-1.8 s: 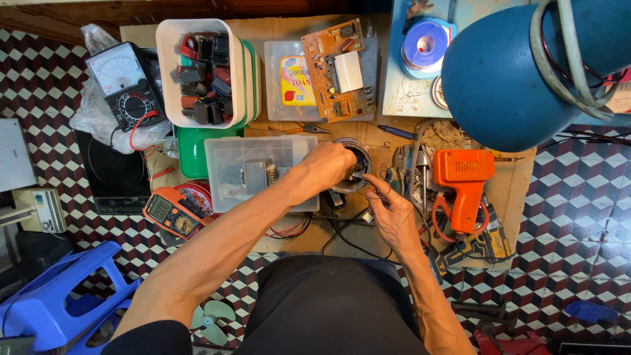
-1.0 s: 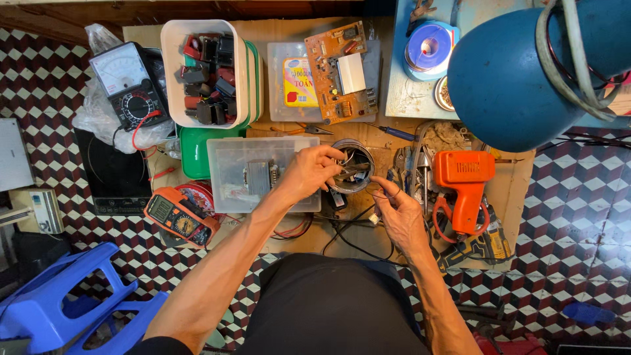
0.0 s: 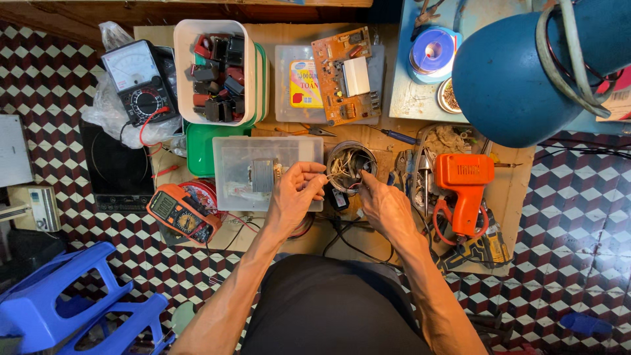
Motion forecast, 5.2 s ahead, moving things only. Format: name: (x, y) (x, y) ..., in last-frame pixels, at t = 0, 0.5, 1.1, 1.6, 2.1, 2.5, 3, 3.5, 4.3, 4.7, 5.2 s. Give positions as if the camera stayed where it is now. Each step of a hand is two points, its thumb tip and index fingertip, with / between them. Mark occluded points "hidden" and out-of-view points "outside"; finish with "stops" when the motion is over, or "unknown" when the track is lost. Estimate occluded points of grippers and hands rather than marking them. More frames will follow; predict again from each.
wire bundle with white connector: (364, 211) (369, 205) (385, 208) (382, 209) (375, 211) (370, 212) (363, 214) (367, 215) (381, 220) (374, 218) (380, 215)
left hand: (323, 178)/(323, 169) (352, 188)/(354, 173) (343, 201)/(345, 186) (347, 167)/(353, 161) (348, 171)/(346, 171) (342, 158)/(341, 159) (340, 175)/(339, 172) (335, 170)/(335, 166) (385, 164)/(381, 157) (343, 175)/(346, 172) (349, 172)/(356, 167)
right hand: (364, 188)/(364, 176) (371, 195)/(372, 176) (391, 196)/(388, 184) (386, 198)/(385, 183) (365, 196)/(360, 173) (362, 200)/(358, 173) (367, 202)/(364, 175) (369, 204)/(371, 179) (383, 210)/(386, 191) (377, 208)/(379, 189) (385, 211)/(389, 192)

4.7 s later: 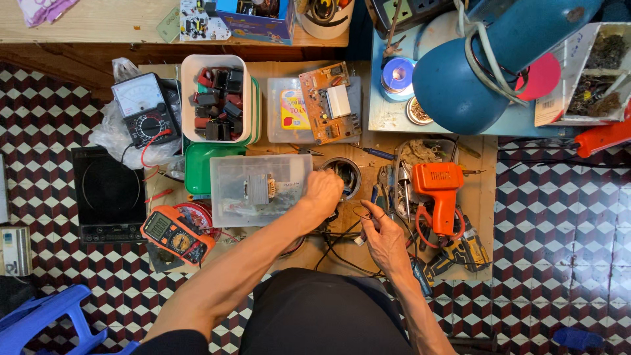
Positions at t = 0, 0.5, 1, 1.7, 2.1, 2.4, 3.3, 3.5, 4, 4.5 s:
wire bundle with white connector: (362, 228) (367, 223) (363, 220) (339, 212) (344, 205) (348, 209) (356, 231) (347, 229) (332, 226) (333, 213)
left hand: (330, 193)/(333, 191) (336, 190)/(342, 185) (349, 215)/(360, 225) (314, 218)/(323, 224) (341, 214)/(338, 204) (346, 210)/(344, 208) (356, 212)/(363, 211) (349, 208)/(355, 207) (330, 203)/(335, 204) (300, 195)/(307, 193)
right hand: (364, 218)/(364, 202) (371, 218)/(374, 202) (372, 212)/(364, 202) (362, 192)/(359, 192) (348, 192)/(345, 193) (353, 196)/(350, 197) (411, 150)/(406, 153) (419, 144)/(411, 148) (393, 188)/(381, 185) (336, 222)/(327, 220)

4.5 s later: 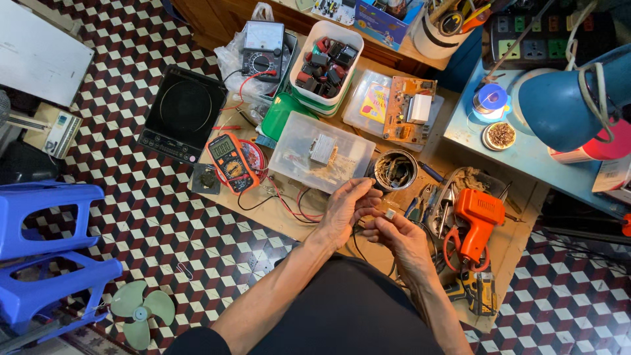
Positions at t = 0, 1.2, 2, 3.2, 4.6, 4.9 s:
small grey transformer with blue and copper coil: (322, 149) (322, 149) (322, 149) (322, 149) (279, 162) (270, 172)
clear plastic box with worn lid: (322, 154) (322, 154) (322, 154) (322, 154) (323, 172) (324, 172)
wire bundle with white connector: (385, 211) (387, 216) (383, 211) (354, 235) hidden hidden
left hand: (365, 183)/(369, 184) (389, 201)/(388, 196) (385, 194)/(385, 191) (354, 206)/(360, 204) (287, 175)/(272, 160) (277, 183)/(262, 169)
right hand: (384, 219)/(374, 216) (398, 217)/(394, 218) (391, 219)/(387, 222) (367, 230)/(358, 225) (349, 208)/(357, 222) (347, 210)/(350, 218)

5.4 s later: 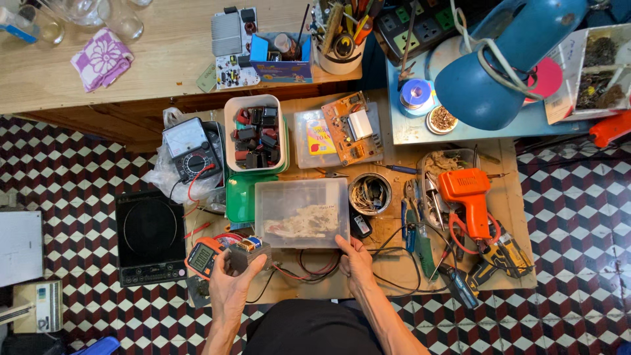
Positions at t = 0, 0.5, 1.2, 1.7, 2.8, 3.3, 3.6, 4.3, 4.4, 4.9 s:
small grey transformer with blue and copper coil: (244, 253) (264, 237) (339, 215) (373, 190) (370, 210) (369, 214) (369, 214) (362, 210) (360, 210) (368, 211)
clear plastic box with worn lid: (302, 212) (321, 238) (369, 197) (363, 208) stops
short thin black wire: hidden hidden hidden (442, 240) (463, 249) (420, 221) (440, 229) (422, 232) (420, 233) (407, 235)
left hand: (260, 258)/(241, 248) (278, 249)/(254, 228) (358, 231)/(332, 194) (378, 205)/(371, 168) (369, 216)/(360, 189) (411, 241)/(417, 237) (362, 186)/(371, 185) (366, 226)/(360, 182) (365, 226)/(357, 186) (383, 228)/(355, 195)
right hand: (340, 238)/(339, 237) (373, 262)/(371, 255) (439, 233)/(431, 229) (461, 253)/(445, 247) (474, 257)/(453, 253) (441, 270)/(435, 264) (455, 238)/(438, 231) (411, 223)/(401, 216) (403, 219)/(391, 215) (402, 213)/(381, 212)

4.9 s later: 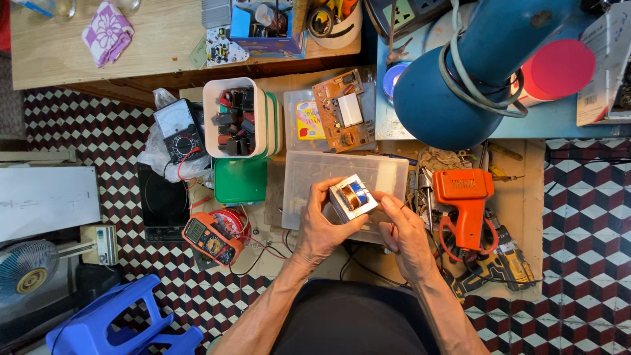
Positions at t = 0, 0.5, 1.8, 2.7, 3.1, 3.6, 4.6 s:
small grey transformer with blue and copper coil: (352, 198) (358, 201) (356, 192) (363, 188) (364, 186) (367, 191) (362, 197)
short thin black wire: (392, 227) hidden (411, 202) (411, 202) (412, 202) (423, 201) (385, 187)
left hand: (364, 218)/(340, 180) (370, 225)/(349, 178) (362, 215)/(356, 167) (366, 211)/(362, 169) (367, 213)/(358, 163) (360, 211)/(364, 167) (354, 216)/(368, 172)
right hand: (389, 203)/(370, 199) (386, 207)/(379, 193) (382, 202)/(385, 184) (388, 198)/(388, 184) (388, 198)/(388, 184) (399, 197)/(402, 183) (383, 182)/(377, 189)

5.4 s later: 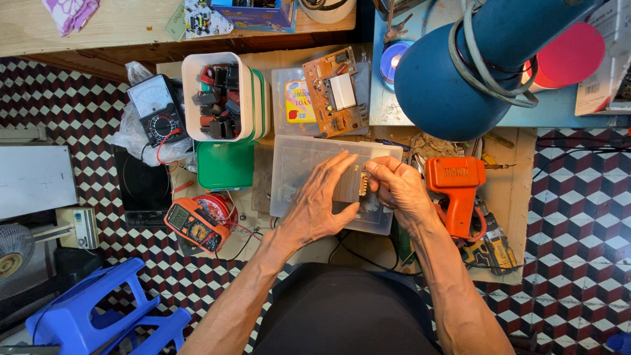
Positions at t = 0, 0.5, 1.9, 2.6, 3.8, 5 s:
short thin black wire: (376, 176) (375, 175) (376, 174) (393, 168) (394, 177) hidden
left hand: (355, 208)/(353, 155) (346, 190)/(347, 158) (363, 175)/(354, 162) (364, 175)/(354, 161) (359, 177)/(355, 158) (357, 202)/(353, 148)
right hand: (374, 163)/(370, 168) (372, 162)/(369, 171) (374, 163)/(371, 167) (371, 171)/(372, 171) (375, 178)/(372, 166) (415, 217)/(412, 207)

